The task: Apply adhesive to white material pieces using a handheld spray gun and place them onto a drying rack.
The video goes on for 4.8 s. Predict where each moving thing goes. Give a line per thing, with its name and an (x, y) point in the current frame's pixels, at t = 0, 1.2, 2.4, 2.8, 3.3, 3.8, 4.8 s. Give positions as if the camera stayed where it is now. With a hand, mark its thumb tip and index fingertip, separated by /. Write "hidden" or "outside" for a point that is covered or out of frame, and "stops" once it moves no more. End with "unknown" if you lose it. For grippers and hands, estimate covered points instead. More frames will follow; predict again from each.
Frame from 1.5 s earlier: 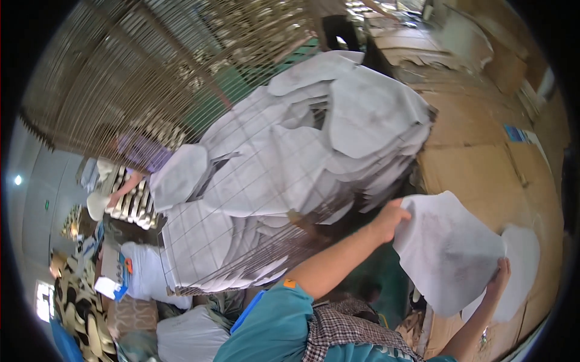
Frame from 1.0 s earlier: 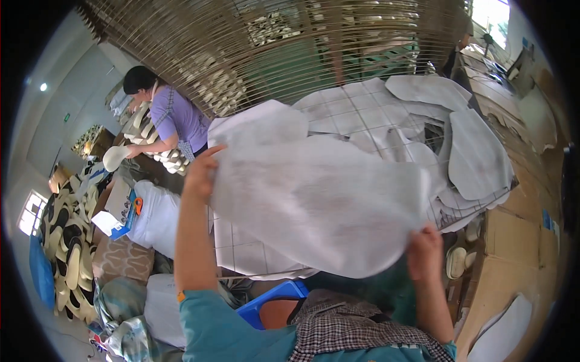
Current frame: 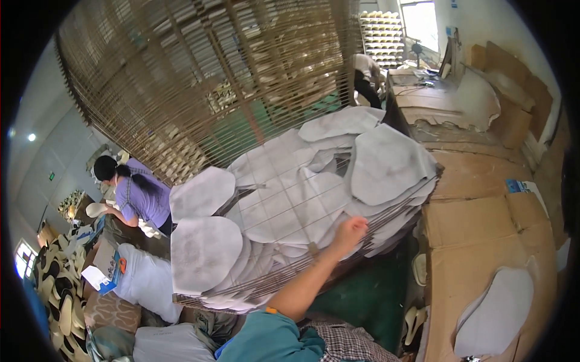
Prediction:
white material piece: (497, 312) (497, 312) (497, 312) (497, 312) (497, 312) (499, 316) (485, 287)
left hand: (363, 228)/(365, 224) (371, 292)/(372, 293) (416, 296)/(417, 296) (443, 300)/(445, 299) (461, 319)/(460, 314) (464, 319)/(461, 316) (481, 228)/(494, 240)

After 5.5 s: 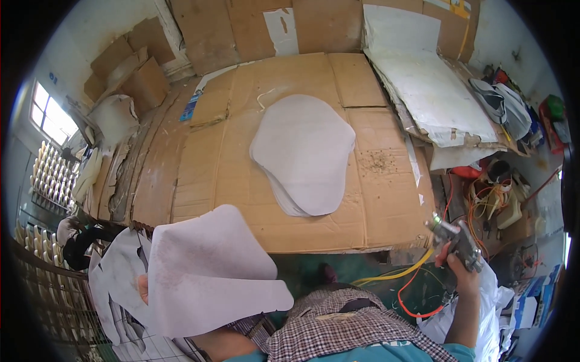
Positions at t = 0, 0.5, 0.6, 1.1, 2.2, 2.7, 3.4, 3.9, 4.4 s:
white material piece: (210, 270) (218, 267) (220, 264) (220, 263) (224, 268) (218, 266) (180, 263) (138, 300) outside
metal spray gun: (456, 242) (449, 262) (444, 248) (456, 240) (464, 248) (436, 201) (375, 182) (375, 182) hidden
left hand: (171, 293)/(189, 271) (156, 279)/(172, 260) (154, 277)/(170, 258) (158, 274)/(174, 255) (163, 271)/(183, 256) (168, 259)/(176, 253) (132, 248)/(136, 240) (106, 350)/(101, 342) unknown
right hand: (449, 258)/(451, 239) (443, 278)/(445, 249) (437, 265)/(437, 239) (449, 253)/(450, 236) (457, 266)/(460, 242) (429, 213)/(428, 211) (343, 196)/(341, 183) (201, 221)/(191, 212) (85, 315)/(79, 308)

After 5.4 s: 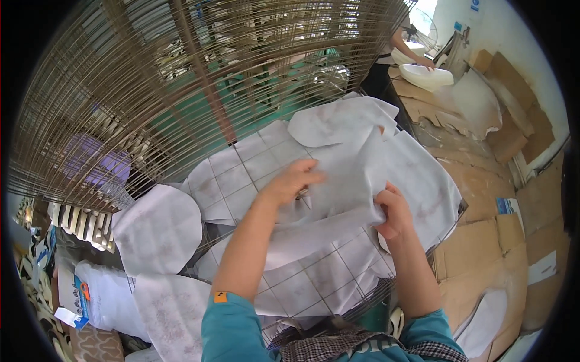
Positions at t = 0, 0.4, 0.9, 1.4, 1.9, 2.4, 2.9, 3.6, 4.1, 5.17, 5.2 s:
white material piece: (340, 199) (349, 250) (381, 257) (368, 252) (386, 244) (346, 260) (291, 251) (265, 188) (257, 179) stops
left hand: (323, 178)/(325, 171) (309, 179)/(313, 177) (339, 184)/(350, 183) (413, 189)/(412, 185) (302, 225)/(302, 212) (261, 229)/(263, 211) (188, 227)/(189, 217) (206, 144)/(202, 141) (171, 233)/(168, 229) (441, 343)/(440, 338) (442, 342)/(442, 335)
right hand: (375, 201)/(364, 181) (427, 263)/(406, 217) (453, 251)/(452, 214) (415, 218)/(447, 182) (479, 174)/(470, 146) (492, 201)/(484, 183) (391, 197)/(384, 201) (310, 133)/(311, 125) (367, 181)/(365, 173) (449, 335)/(449, 336) (449, 334)/(448, 333)

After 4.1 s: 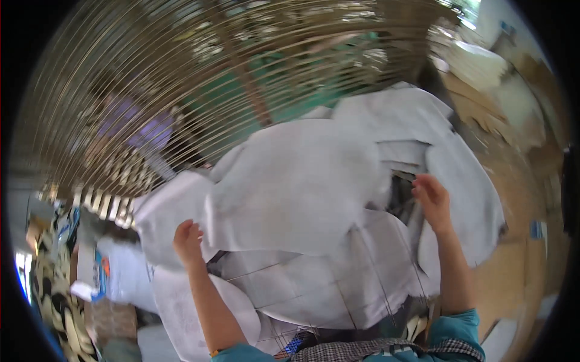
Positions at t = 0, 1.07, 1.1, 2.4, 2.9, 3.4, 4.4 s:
white material piece: (500, 339) (495, 359) (494, 358) (409, 333) (338, 294) (329, 298) (354, 308)
left hand: (195, 225)/(192, 220) outside/(449, 358) outside/(452, 355) (230, 306)/(230, 278) (245, 309)/(242, 292) (228, 312)/(220, 299) unknown
right hand: (419, 189)/(418, 180) (458, 357)/(457, 357) (458, 356)/(457, 355) (502, 259)/(503, 257) (426, 255)/(425, 255) (427, 279)/(423, 271) (467, 345)/(469, 342)

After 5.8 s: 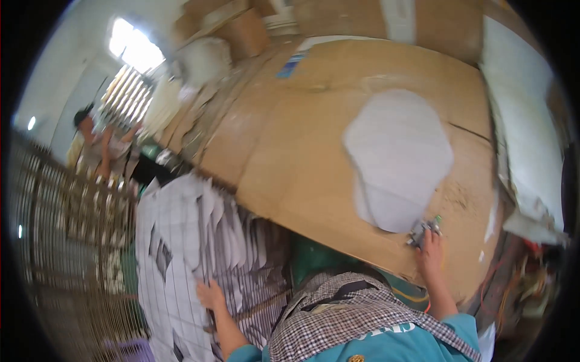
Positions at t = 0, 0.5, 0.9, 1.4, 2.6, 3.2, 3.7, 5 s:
white material piece: (399, 158) (399, 158) (399, 158) (399, 158) (399, 158) (396, 158) (395, 157) (279, 232)
metal spray gun: (423, 232) (464, 270) (475, 297) (473, 309) (480, 304) (467, 319) (486, 294) (462, 317)
wire rack shelf: (174, 271) (163, 246) (161, 251) stops
left hand: (209, 280)/(194, 283) (188, 261)/(175, 263) (255, 227)/(239, 219) (282, 226)/(274, 217) (366, 212)/(363, 205) (373, 209)/(368, 207) (374, 205)/(371, 206) (219, 204)/(242, 183)
right hand: (421, 252)/(429, 230) (453, 283)/(464, 260) (457, 309)/(477, 283) (457, 319)/(478, 295) (465, 315)/(479, 297) (455, 329)/(473, 306) (470, 307)/(487, 287) (452, 329)/(466, 306)

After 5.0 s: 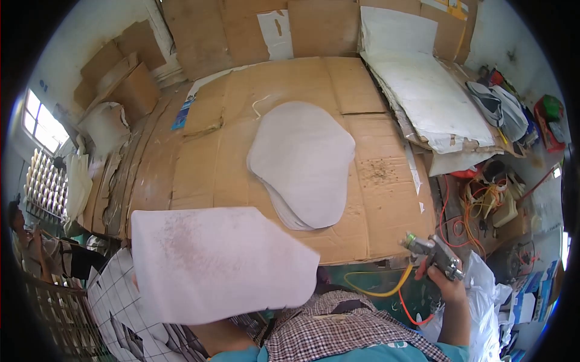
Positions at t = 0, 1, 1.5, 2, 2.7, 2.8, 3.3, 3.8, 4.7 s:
white material piece: (222, 262) (200, 282) (202, 281) (204, 278) (206, 275) (206, 275) (207, 272) (181, 256) (80, 270)
metal spray gun: (435, 255) (443, 279) (432, 228) (438, 253) (454, 266) (446, 276) (445, 254) (366, 189) hidden
left hand: (158, 258)/(171, 231) (145, 277)/(157, 255) (142, 289)/(153, 266) unknown
right hand: (433, 268)/(432, 245) (434, 291)/(439, 263) (423, 245)/(425, 235) (428, 270)/(434, 245) (443, 281)/(449, 259) (438, 289)/(443, 263) (440, 270)/(439, 246) (331, 203)/(330, 194) (82, 209)/(82, 200)

